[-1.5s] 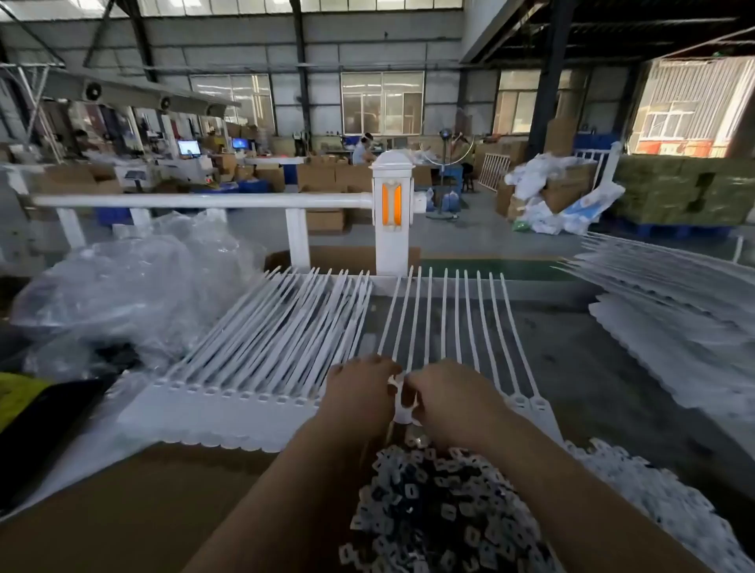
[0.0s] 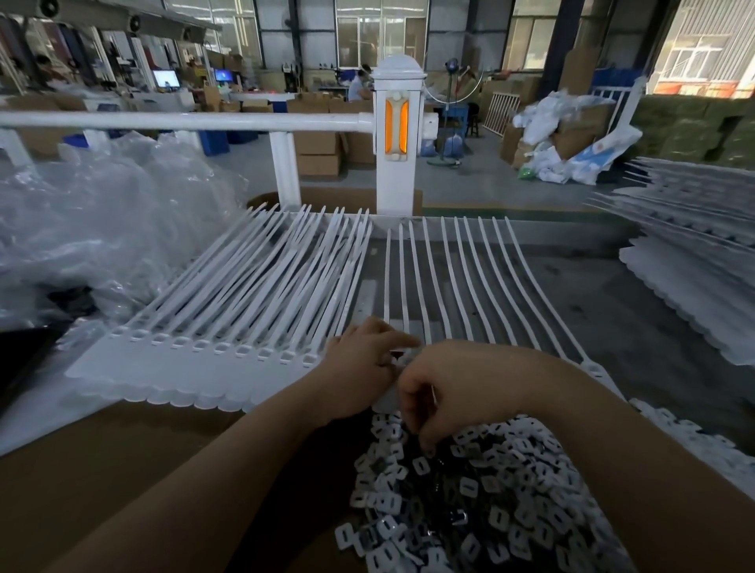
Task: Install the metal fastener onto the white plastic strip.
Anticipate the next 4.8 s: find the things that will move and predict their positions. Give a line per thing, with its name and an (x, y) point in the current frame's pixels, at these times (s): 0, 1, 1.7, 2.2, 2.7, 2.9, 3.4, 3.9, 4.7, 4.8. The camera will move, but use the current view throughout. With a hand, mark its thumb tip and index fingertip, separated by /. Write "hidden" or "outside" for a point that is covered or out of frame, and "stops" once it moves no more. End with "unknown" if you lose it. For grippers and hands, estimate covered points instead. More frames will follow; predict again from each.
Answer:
white plastic strip of ten seal ties: (460, 331) (455, 304) (455, 303) (455, 303) (455, 303) (455, 303) (455, 303) (457, 306) stops
small metal fastener: hidden (409, 375) (417, 355) (417, 351) (415, 345) (412, 339) (401, 341) (392, 354) (389, 362) (389, 363)
left hand: (392, 360)/(424, 338) (396, 343)/(405, 338) (413, 370)/(423, 349) (411, 360)/(416, 350) (405, 353)/(413, 343) (400, 342)/(409, 338) (395, 341)/(396, 345) (385, 348)/(383, 354) (384, 359)/(377, 363) (384, 360)/(377, 363)
right hand: (412, 444)/(405, 429) (408, 385)/(412, 381) (417, 357)/(419, 362) (417, 349)/(416, 353) (416, 345)/(415, 352) (414, 341)/(416, 351) (409, 332)/(406, 339) (408, 343)/(397, 345) (409, 353)/(398, 353) (409, 353)/(398, 352)

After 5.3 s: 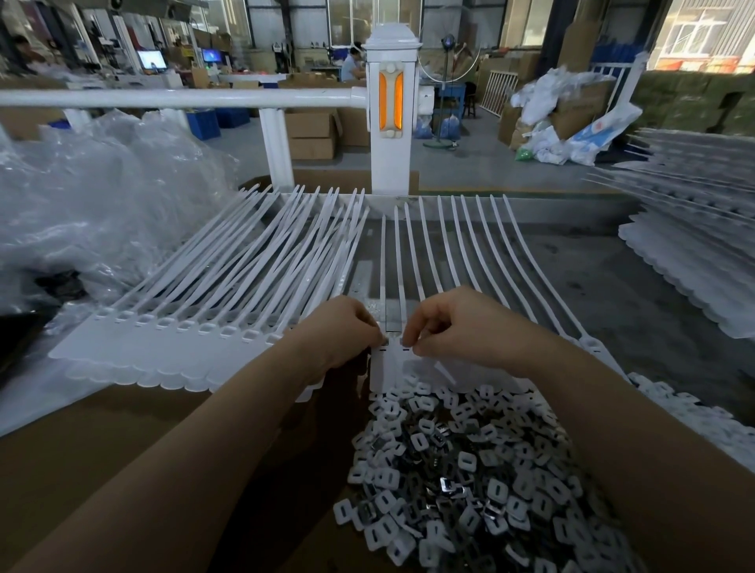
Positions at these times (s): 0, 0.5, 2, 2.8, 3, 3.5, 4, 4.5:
white plastic strip of ten seal ties: (457, 284) (455, 284) (455, 284) (454, 284) (455, 283) (456, 284) (458, 296) (462, 299)
right hand: (412, 346)/(403, 345) (407, 357)/(403, 351) (407, 326)/(408, 329) (405, 326)/(407, 330) (405, 325)/(408, 330) (404, 326)/(407, 330) (419, 411)/(411, 401) (405, 434)/(401, 423)

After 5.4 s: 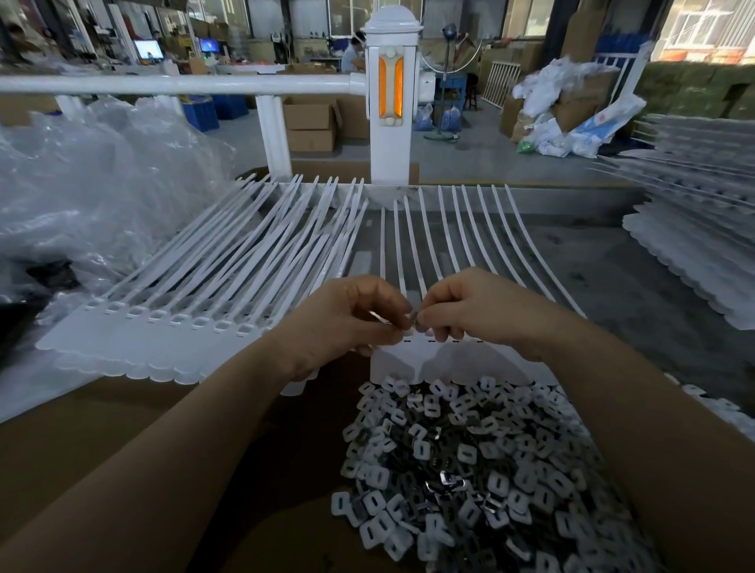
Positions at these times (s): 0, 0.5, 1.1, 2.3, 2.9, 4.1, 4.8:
small metal fastener: (414, 319) (411, 306) (406, 295) (404, 332) (406, 332) (405, 322) (406, 302)
left hand: (399, 338)/(407, 318) (403, 306)/(409, 309) (393, 292)/(404, 299) (390, 331)/(401, 321) (386, 329)/(406, 330) (395, 317)/(402, 312) (404, 313)/(404, 303)
right hand: (412, 318)/(416, 331) (410, 305)/(412, 323) (411, 292)/(413, 304) (405, 323)/(406, 320) (414, 319)/(405, 324) (406, 328)/(407, 319) (409, 301)/(409, 297)

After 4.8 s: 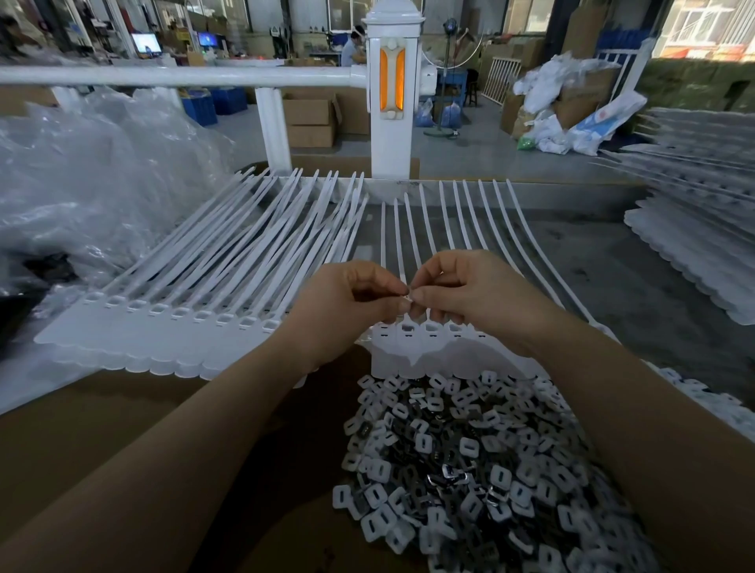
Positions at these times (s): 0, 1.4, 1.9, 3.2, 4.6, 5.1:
white plastic strip of ten seal ties: (453, 250) (458, 268) (459, 267) (459, 288) (448, 255) (448, 255)
small metal fastener: (408, 297) (413, 323) (412, 329) hidden hidden hidden
small metal fastener: hidden hidden hidden (416, 397) (411, 297) (418, 293)
left hand: (407, 307)/(406, 297) (410, 320)/(403, 321) (413, 323)/(407, 315) (377, 313)/(382, 283) (406, 294)/(407, 301) (407, 294)/(409, 298)
right hand: (411, 295)/(412, 291) (418, 298)/(415, 306) (420, 299)/(416, 304) (415, 400)/(404, 390) (410, 292)/(411, 298) (419, 282)/(416, 294)

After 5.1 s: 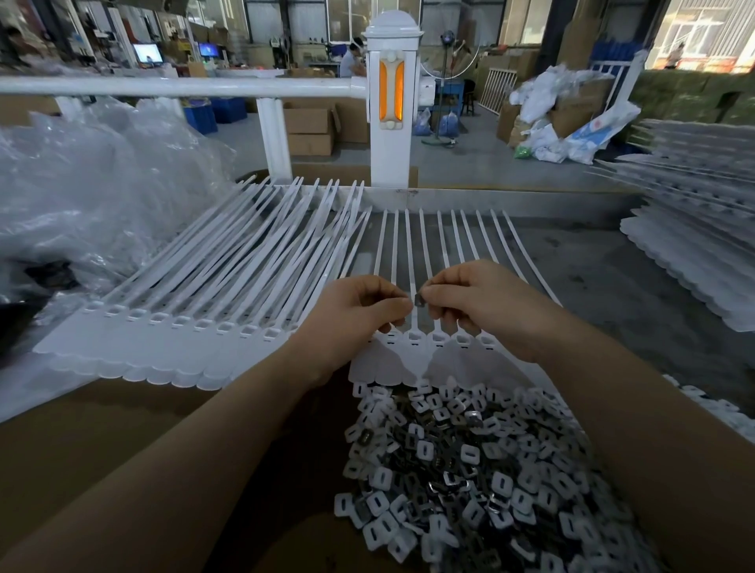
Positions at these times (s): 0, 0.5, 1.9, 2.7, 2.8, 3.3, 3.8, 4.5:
white plastic strip of ten seal ties: (448, 265) (448, 265) (449, 280) (449, 277) (448, 278) (452, 291) stops
small metal fastener: (419, 300) (411, 292) (414, 334) (417, 339) (415, 338) hidden hidden hidden
small white square fastener cap: hidden hidden hidden hidden hidden hidden (387, 406) (410, 296)
left hand: (408, 302)/(409, 305) (405, 296)/(406, 298) (401, 334)/(410, 320) (406, 336)/(422, 328) (406, 336)/(415, 322) (386, 312)/(399, 298) (390, 315)/(403, 303) (407, 307)/(410, 306)
right hand: (420, 289)/(416, 301) (413, 288)/(411, 295) (419, 323)/(422, 332) (427, 312)/(422, 318) (428, 312)/(422, 318) (399, 389)/(390, 381) (385, 406)/(378, 395) (413, 293)/(415, 299)

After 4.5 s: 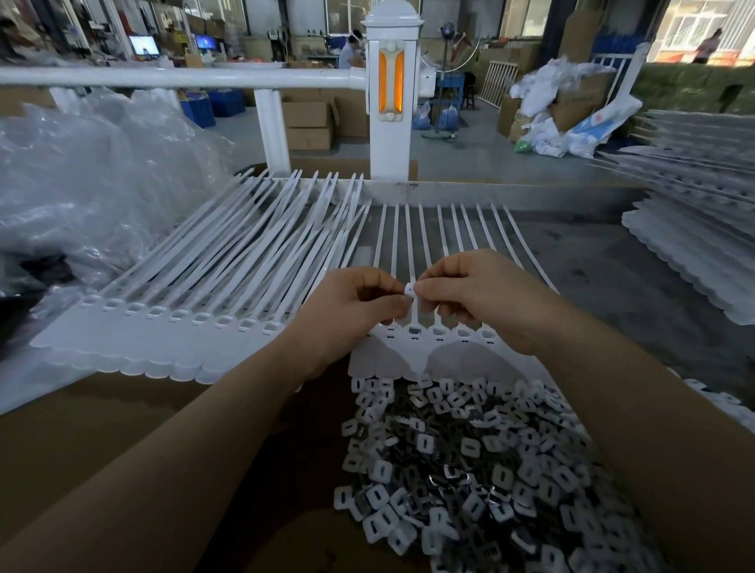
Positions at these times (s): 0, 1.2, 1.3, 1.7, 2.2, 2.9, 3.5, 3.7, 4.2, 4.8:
white plastic strip of ten seal ties: (446, 254) (451, 276) (451, 275) (450, 276) (449, 277) (449, 271) (453, 288) stops
small white square fastener cap: (410, 289) (414, 323) (415, 326) (414, 327) (412, 331) hidden hidden hidden hidden hidden
small metal fastener: hidden hidden hidden hidden hidden hidden hidden hidden (408, 413) (415, 314)
left hand: (407, 300)/(410, 300) (402, 326)/(413, 317) (401, 326)/(413, 316) (403, 325)/(411, 318) (403, 328)/(412, 324) (409, 327)/(425, 326) (396, 329)/(413, 325) (398, 331)/(414, 325) (399, 329)/(417, 325) (402, 319)/(414, 318)
right hand: (413, 287)/(415, 293) (415, 320)/(420, 327) (414, 321)/(419, 328) (411, 319)/(421, 329) (412, 322)/(419, 327) (421, 311)/(416, 313) (406, 406)/(388, 394) (400, 411)/(387, 402) (405, 414)/(393, 403) (414, 313)/(412, 307)

